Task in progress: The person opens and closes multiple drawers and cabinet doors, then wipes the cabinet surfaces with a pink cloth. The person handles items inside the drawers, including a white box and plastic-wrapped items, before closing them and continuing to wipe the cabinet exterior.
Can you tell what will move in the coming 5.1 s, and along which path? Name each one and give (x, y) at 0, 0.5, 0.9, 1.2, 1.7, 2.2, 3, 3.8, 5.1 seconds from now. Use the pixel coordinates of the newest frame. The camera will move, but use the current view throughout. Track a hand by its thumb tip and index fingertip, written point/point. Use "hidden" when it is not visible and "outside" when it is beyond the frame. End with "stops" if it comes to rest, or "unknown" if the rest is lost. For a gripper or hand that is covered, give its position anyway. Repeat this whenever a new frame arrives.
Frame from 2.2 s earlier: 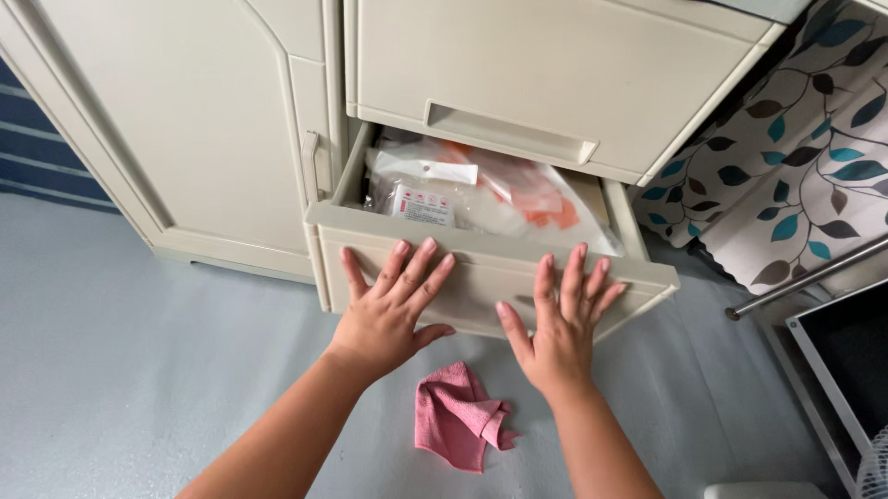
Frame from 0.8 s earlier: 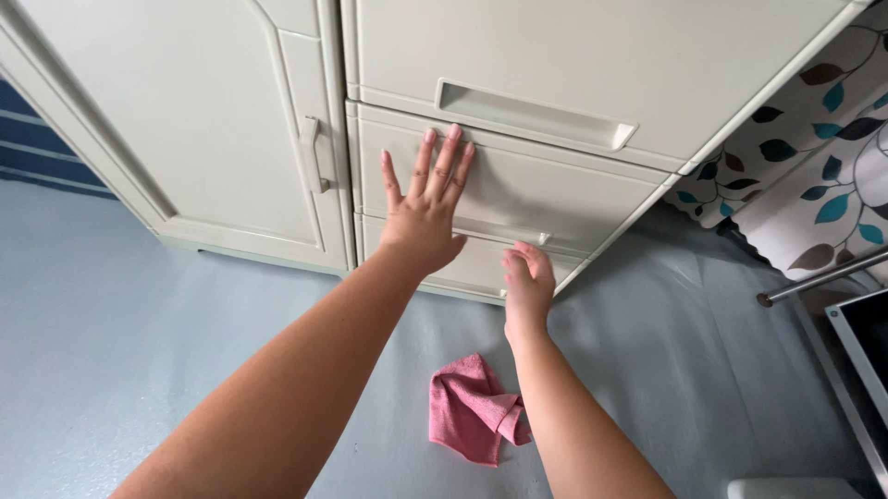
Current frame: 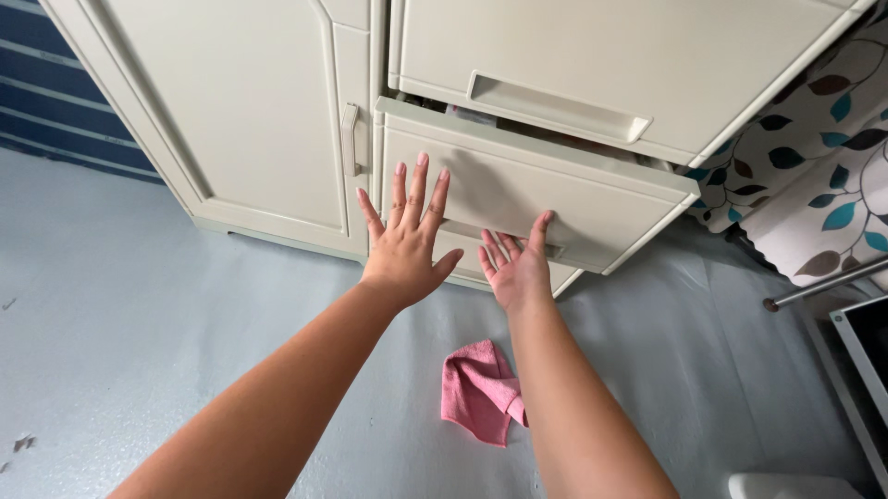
cream plastic drawer with plastic bags: (520, 198) (521, 271) (509, 294) (509, 293) (512, 294) (507, 297) (512, 293) (508, 276) (524, 180)
left hand: (462, 254)/(444, 171) (452, 304)/(387, 227) (457, 320)/(371, 254) (458, 325)/(374, 256) (462, 323)/(373, 257) (460, 319)/(369, 262) (418, 276)/(317, 223) (454, 325)/(445, 256) (460, 274)/(455, 254)
right hand: (551, 215)/(509, 223) (557, 298)/(520, 290) (550, 328)/(509, 319) (548, 323)/(508, 318) (543, 375)/(579, 340) (545, 357)/(605, 325) (634, 322)/(690, 314) (527, 335)/(580, 293) (545, 210)/(530, 212)

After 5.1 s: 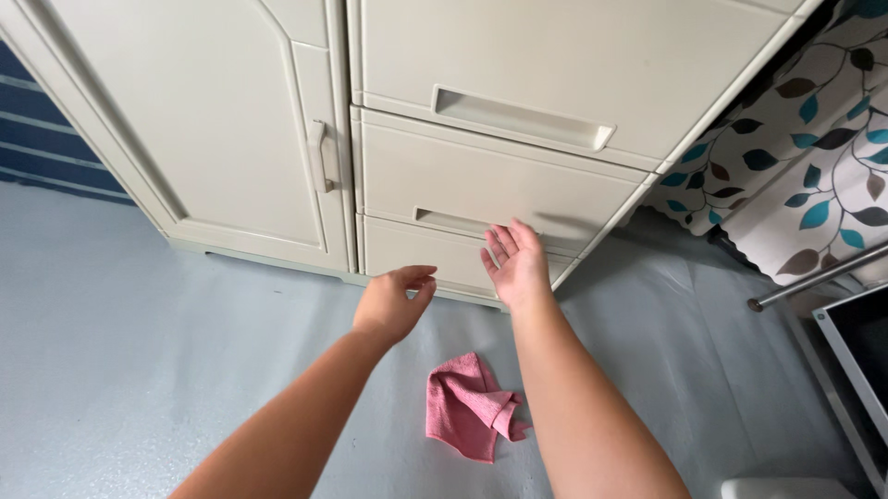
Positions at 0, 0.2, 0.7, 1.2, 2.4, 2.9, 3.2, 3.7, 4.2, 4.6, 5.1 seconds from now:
cream plastic drawer with plastic bags: (493, 187) (493, 187) (489, 238) (484, 297) (482, 336) (481, 315) (482, 310) (496, 245) (494, 193) (494, 192) (506, 198)
left hand: (434, 285)/(430, 265) (426, 260)/(427, 260) (414, 252)/(428, 263) (413, 300)/(424, 320) (461, 410)/(485, 376) (435, 348)/(436, 293) (436, 337)/(437, 280) (444, 279)/(450, 199) (449, 230)/(455, 146) (439, 234)/(452, 146) (439, 281)/(417, 205)
right hand: (517, 218)/(504, 219) (539, 213)/(500, 224) (537, 272)/(503, 268) (532, 339)/(506, 324) (506, 406)/(524, 372) (529, 349)/(573, 307) (524, 338)/(585, 299) (529, 278)/(580, 224) (526, 247)/(564, 169) (517, 251)/(563, 170) (519, 253)/(542, 214)

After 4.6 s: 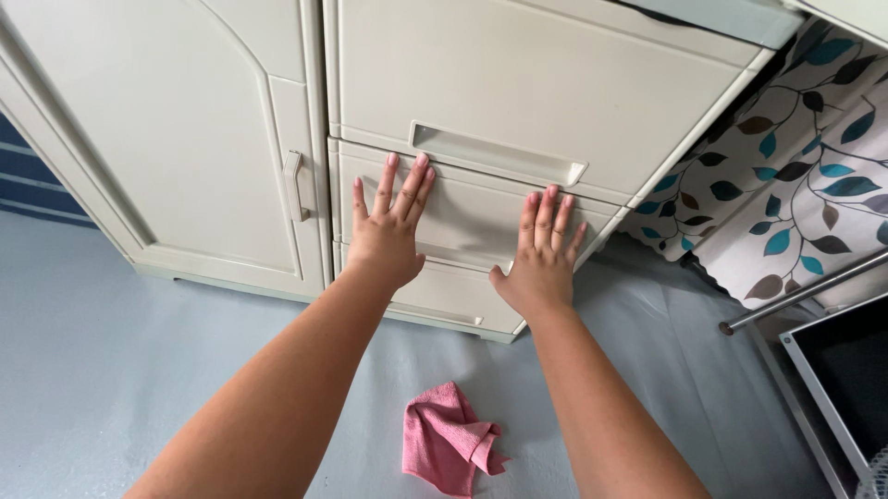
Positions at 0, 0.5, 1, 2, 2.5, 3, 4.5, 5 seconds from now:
cream plastic drawer with plastic bags: (469, 215) (480, 221) (480, 221) (470, 338) (473, 342) (469, 337) (476, 214) (462, 214)
left hand: (417, 255)/(429, 170) (417, 301)/(395, 226) (393, 309)/(399, 301) (429, 381)/(427, 307) (432, 378)/(434, 317) (432, 378)/(431, 311) (397, 265)/(408, 193) (395, 211)/(424, 238)
right hand: (493, 271)/(536, 194) (495, 273)/(517, 236) (545, 236)/(503, 250) (522, 363)/(502, 362) (484, 386)/(477, 377) (479, 384)/(547, 347) (493, 285)/(530, 208) (536, 302)/(569, 247)

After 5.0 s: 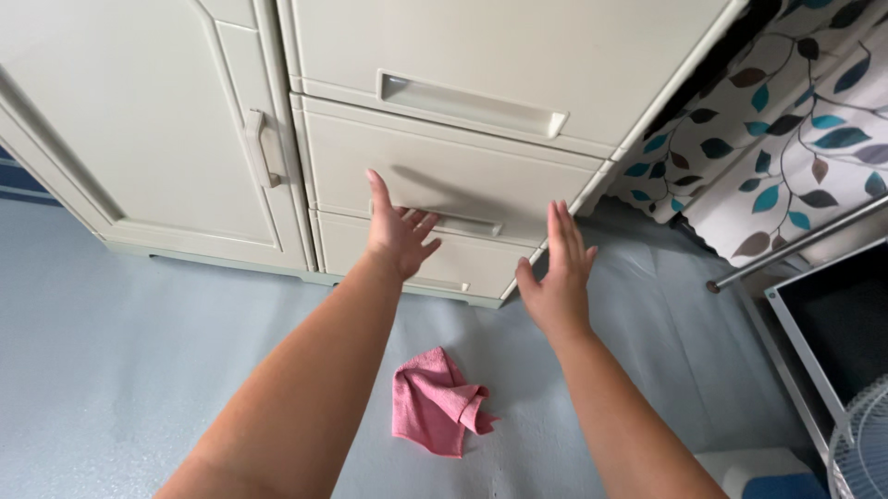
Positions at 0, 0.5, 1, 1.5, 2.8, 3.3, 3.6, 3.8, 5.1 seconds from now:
cream plastic drawer with plastic bags: (444, 177) (442, 221) (453, 297) (456, 277) (458, 172) (441, 218) (441, 278) (440, 306) (455, 260)
left hand: (372, 175)/(407, 204) (389, 226)/(408, 245) (396, 307)/(408, 322) (395, 285)/(413, 308) (377, 180)/(409, 208) (399, 224)/(401, 248) (395, 290)/(399, 303) (396, 318)/(401, 326) (422, 327)/(427, 330)
right hand: (521, 263)/(553, 205) (508, 333)/(502, 288) (491, 372)/(472, 331) (477, 323)/(453, 286) (505, 282)/(505, 222) (521, 309)/(516, 256) (514, 354)/(495, 312) (503, 367)/(494, 320) (492, 297)/(487, 239)

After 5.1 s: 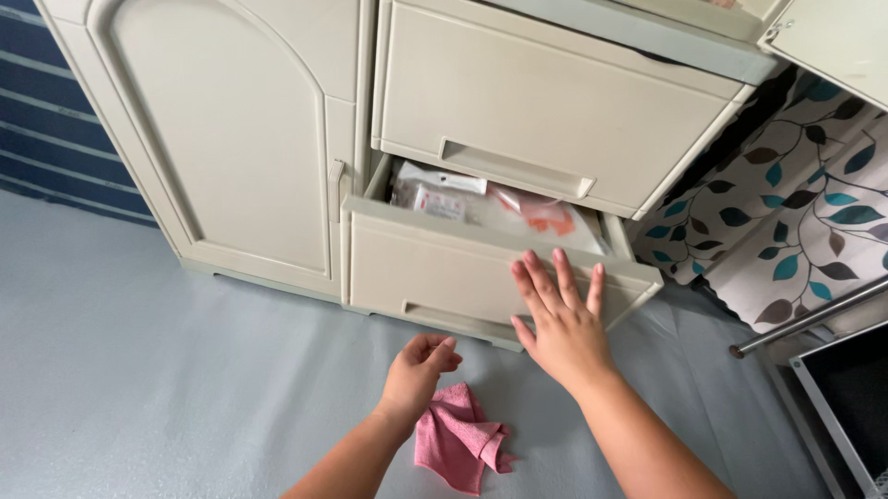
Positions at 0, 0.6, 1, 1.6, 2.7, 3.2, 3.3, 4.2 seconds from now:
cream plastic drawer with plastic bags: (488, 277) (491, 229) (494, 208) stops
cream plastic drawer with boxes: (465, 287) (465, 287) (465, 287) (463, 283) (441, 377) (440, 391) stops
left hand: (450, 339)/(452, 344) (421, 323)/(428, 324) (396, 329)/(405, 328) (367, 358)/(375, 358) (375, 351)/(325, 328) (378, 375)/(326, 345) (378, 377)/(328, 349) (377, 384)/(320, 342)
right hand: (514, 318)/(515, 264) (494, 271)/(517, 211) (496, 306)/(486, 313) (526, 301)/(485, 310) (513, 398)/(470, 392) (513, 404)/(471, 399) (512, 404)/(472, 403) (504, 359)/(526, 310)

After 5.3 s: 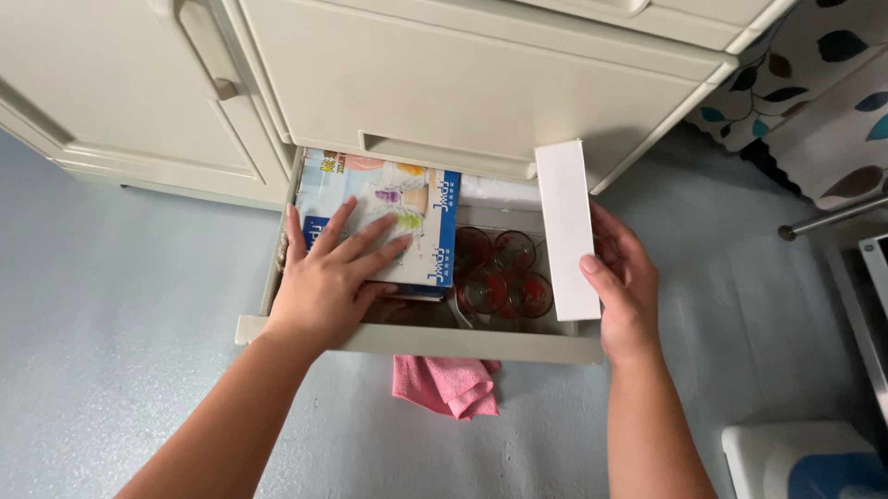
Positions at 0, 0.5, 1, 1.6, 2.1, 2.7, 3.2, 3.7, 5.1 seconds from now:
small white box with purple picture: (569, 230) (561, 229) (541, 254) (501, 251) (506, 249) (522, 245) (531, 247) (521, 244) (508, 251)
left hand: (378, 286)/(408, 237) (389, 277)/(396, 236) (385, 279)/(365, 196) (385, 275)/(361, 187) (275, 238)/(243, 169) (243, 243)/(243, 190) (299, 260)/(307, 229) (282, 280)/(285, 231) (307, 284)/(301, 237)
right hand: (585, 261)/(592, 208) (569, 266)/(598, 194) (536, 289)/(550, 220) (500, 286)/(514, 226) (504, 287)/(515, 223) (513, 283)/(534, 212) (536, 276)/(569, 199) (507, 285)/(525, 236) (499, 288)/(504, 233)

